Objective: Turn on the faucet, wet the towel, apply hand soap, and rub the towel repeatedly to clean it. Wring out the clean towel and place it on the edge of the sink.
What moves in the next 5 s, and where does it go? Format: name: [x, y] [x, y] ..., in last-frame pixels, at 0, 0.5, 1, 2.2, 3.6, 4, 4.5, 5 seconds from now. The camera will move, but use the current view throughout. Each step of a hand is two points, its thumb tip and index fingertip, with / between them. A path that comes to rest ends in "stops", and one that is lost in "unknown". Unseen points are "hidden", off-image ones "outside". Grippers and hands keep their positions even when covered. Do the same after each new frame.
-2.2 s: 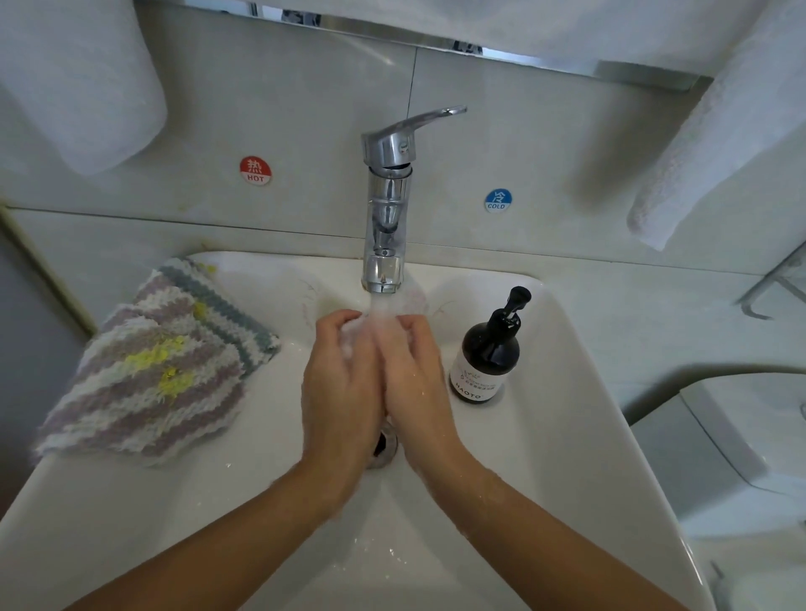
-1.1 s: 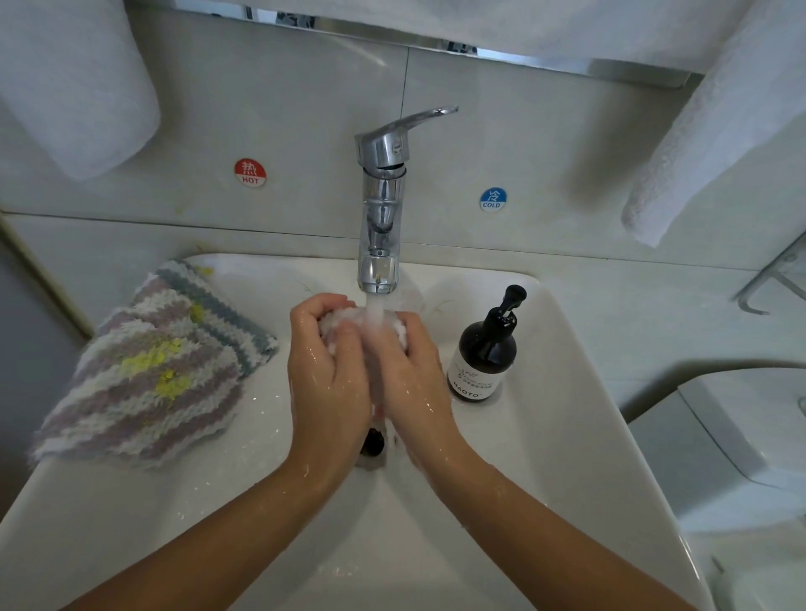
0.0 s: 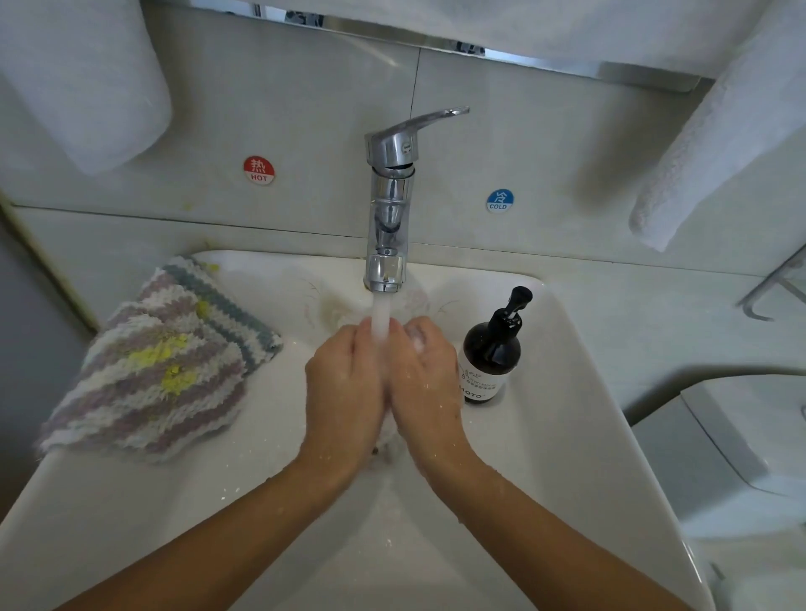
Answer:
pink and white striped towel: [398, 343] [378, 336] hidden [395, 368] [404, 330] [389, 343] hidden hidden
left hand: [372, 317]/[399, 342] [371, 316]/[391, 336] [381, 335]/[402, 375] [367, 308]/[361, 360] [398, 316]/[395, 292] [382, 303]/[407, 331] [368, 327]/[399, 371] [384, 322]/[411, 369]
right hand: [383, 319]/[393, 349] [379, 323]/[374, 332] [388, 335]/[383, 372] [418, 287]/[445, 236] [423, 295]/[422, 308] [397, 305]/[375, 345] [397, 327]/[396, 379] [402, 327]/[390, 374]

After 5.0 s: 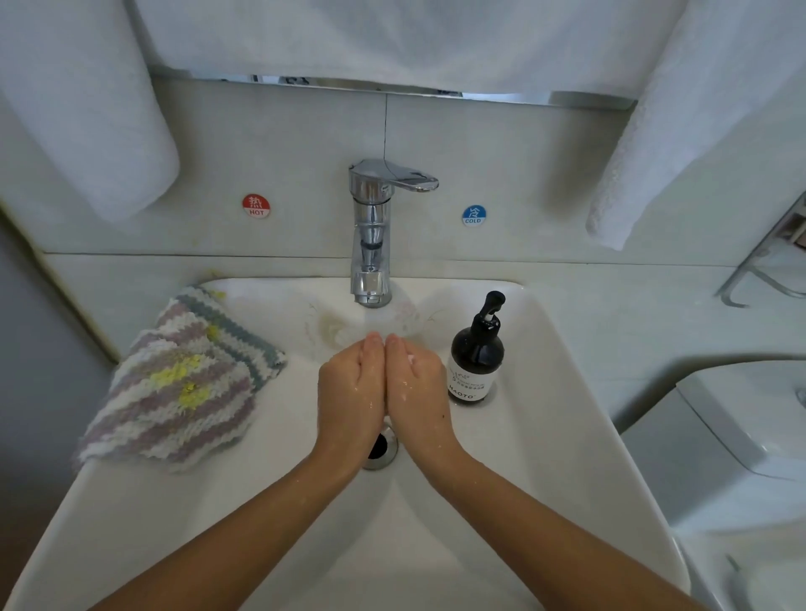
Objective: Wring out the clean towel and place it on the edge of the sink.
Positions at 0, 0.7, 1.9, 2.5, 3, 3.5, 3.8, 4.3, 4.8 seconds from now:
pink and white striped towel: hidden [379, 371] [378, 369] [347, 387] [345, 374] [333, 368] [318, 366] [366, 372] [367, 390]
left hand: [372, 331]/[398, 371] [390, 394]/[378, 331] [342, 293]/[352, 309] [317, 297]/[314, 321] [302, 266]/[325, 293] [262, 257]/[284, 284] [227, 256]/[241, 287] [254, 287]/[270, 308] [272, 339]/[291, 305]
right hand: [389, 334]/[380, 377] [388, 369]/[377, 345] [420, 332]/[393, 300] [344, 375]/[351, 360] [422, 316]/[455, 359] [440, 400]/[449, 401] [466, 362]/[473, 372] [464, 310]/[456, 315] [477, 339]/[459, 351]

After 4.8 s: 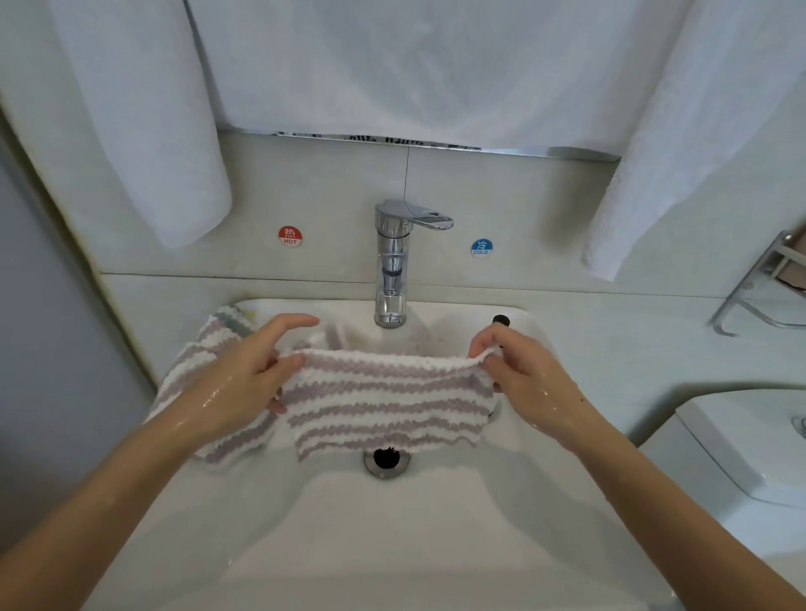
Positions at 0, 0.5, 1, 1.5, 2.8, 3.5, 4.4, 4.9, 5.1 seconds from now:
pink and white striped towel: [388, 398] [388, 402] [387, 383] [390, 384] [439, 399] [568, 416] [589, 426] [558, 370] [547, 347]
left hand: [306, 351]/[324, 323] [316, 346]/[319, 328] [298, 343]/[314, 334] [307, 369]/[314, 347] [434, 412]/[450, 363] [514, 389]/[523, 377] [592, 440]/[593, 400] [569, 397]/[562, 351] [551, 376]/[540, 334]
right hand: [484, 357]/[469, 365] [470, 370]/[467, 333] [479, 349]/[469, 344] [471, 370]/[463, 357] [418, 389]/[420, 381] [591, 360]/[571, 362] [610, 423]/[605, 391] [569, 392]/[559, 350] [558, 367]/[546, 332]

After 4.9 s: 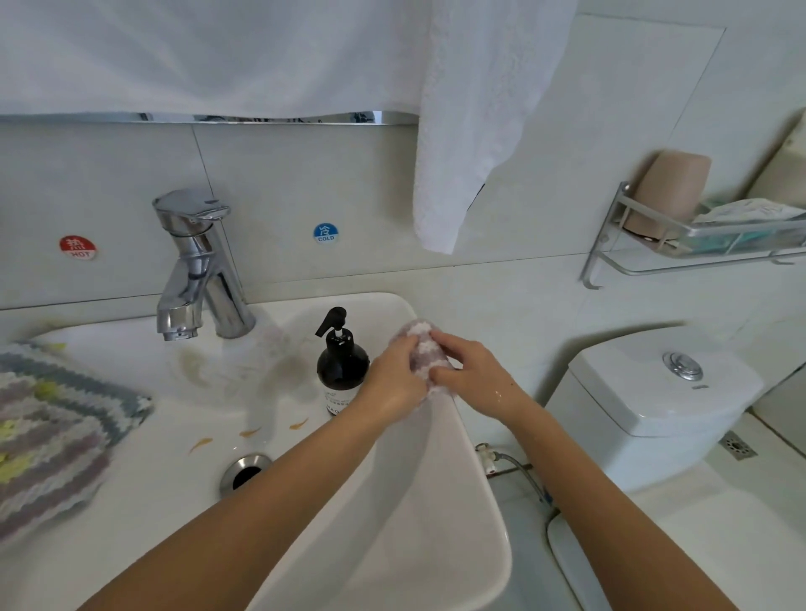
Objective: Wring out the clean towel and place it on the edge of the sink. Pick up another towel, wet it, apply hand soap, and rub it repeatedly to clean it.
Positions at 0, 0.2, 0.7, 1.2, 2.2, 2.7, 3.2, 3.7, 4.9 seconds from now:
pink and white striped towel: [426, 353] [417, 328] [405, 326] [329, 335] stops
pink striped towel with yellow stains: [40, 460] [40, 460] [40, 460] [40, 460] outside [246, 422] [263, 437] [283, 401] [255, 437]
left hand: [430, 381]/[425, 332] [416, 361]/[407, 316] [420, 340]/[420, 299] [171, 462]/[182, 441] outside [180, 356]/[184, 362] [208, 355]/[218, 359] [240, 385]/[236, 345] [232, 412]/[232, 388]
right hand: [433, 375]/[424, 331] [424, 350]/[413, 314] [430, 325]/[422, 310] [256, 445]/[246, 435] [201, 443]/[189, 436] [166, 423]/[173, 405] [245, 394]/[227, 400] [216, 389]/[202, 384] [165, 170]/[194, 176]

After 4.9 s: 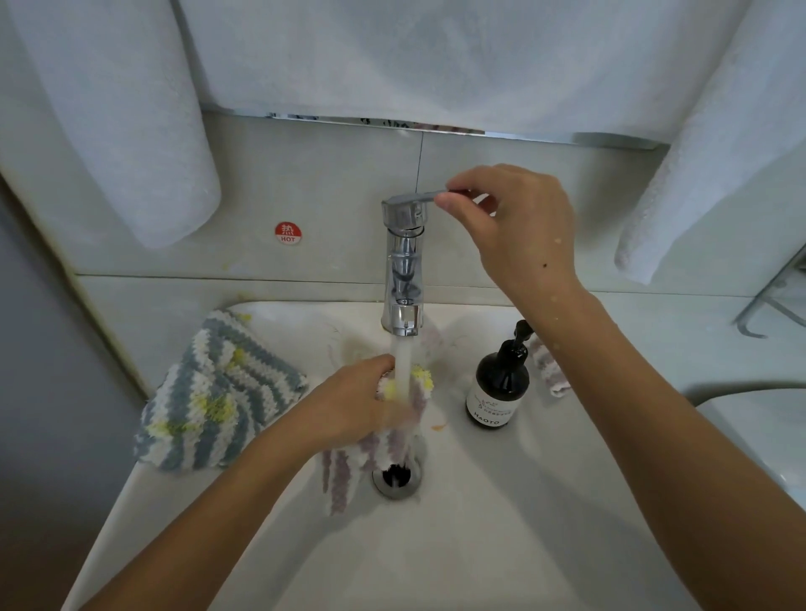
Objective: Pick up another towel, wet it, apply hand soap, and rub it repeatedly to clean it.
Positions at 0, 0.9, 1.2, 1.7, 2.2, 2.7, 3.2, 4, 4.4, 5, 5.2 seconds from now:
pink striped towel with yellow stains: [378, 428] [377, 457] [420, 435] [499, 411] [500, 410] [495, 411] [492, 412] [410, 381] [410, 394] [399, 408] [411, 397]
left hand: [427, 409]/[422, 385] [410, 442]/[410, 417] [436, 419]/[439, 385] [519, 387]/[508, 355] [517, 387]/[513, 356] [515, 388]/[506, 356] [498, 398]/[500, 355] [417, 387]/[415, 346] [402, 379]/[400, 373] [381, 370]/[369, 369] [395, 372]/[387, 374]
right hand: [437, 179]/[444, 185] [447, 266]/[446, 211] [479, 306]/[498, 239] [518, 378]/[513, 316] [509, 382]/[509, 330] [506, 379]/[508, 329] [509, 383]/[514, 329] [413, 373]/[410, 348] [428, 371]/[444, 381] [424, 369]/[429, 364] [450, 333]/[443, 361]

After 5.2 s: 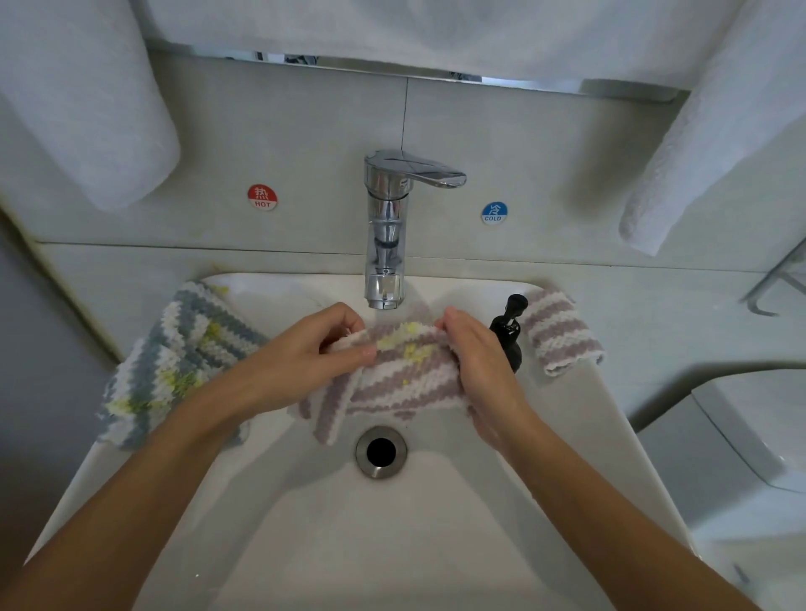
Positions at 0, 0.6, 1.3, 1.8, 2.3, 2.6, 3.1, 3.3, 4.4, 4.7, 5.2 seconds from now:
pink striped towel with yellow stains: [390, 375] [406, 461] [389, 456] [391, 454] [416, 477] [417, 475] [394, 454] [396, 448] [385, 391] [388, 379] [406, 370]
left hand: [375, 349]/[366, 351] [382, 322]/[401, 357] [375, 318]/[388, 352] [379, 312]/[393, 352] [394, 326]/[410, 367] [393, 323]/[411, 365] [374, 314]/[388, 353] [385, 311]/[400, 352] [338, 388]/[336, 389] [343, 364]/[354, 366] [397, 318]/[378, 361]
right hand: [436, 307]/[428, 337] [400, 327]/[396, 360] [391, 333]/[393, 367] [403, 333]/[399, 373] [409, 317]/[406, 349] [407, 318]/[411, 350] [399, 336]/[389, 378] [400, 331]/[391, 371] [412, 360]/[416, 359] [424, 348]/[412, 336] [429, 300]/[438, 338]

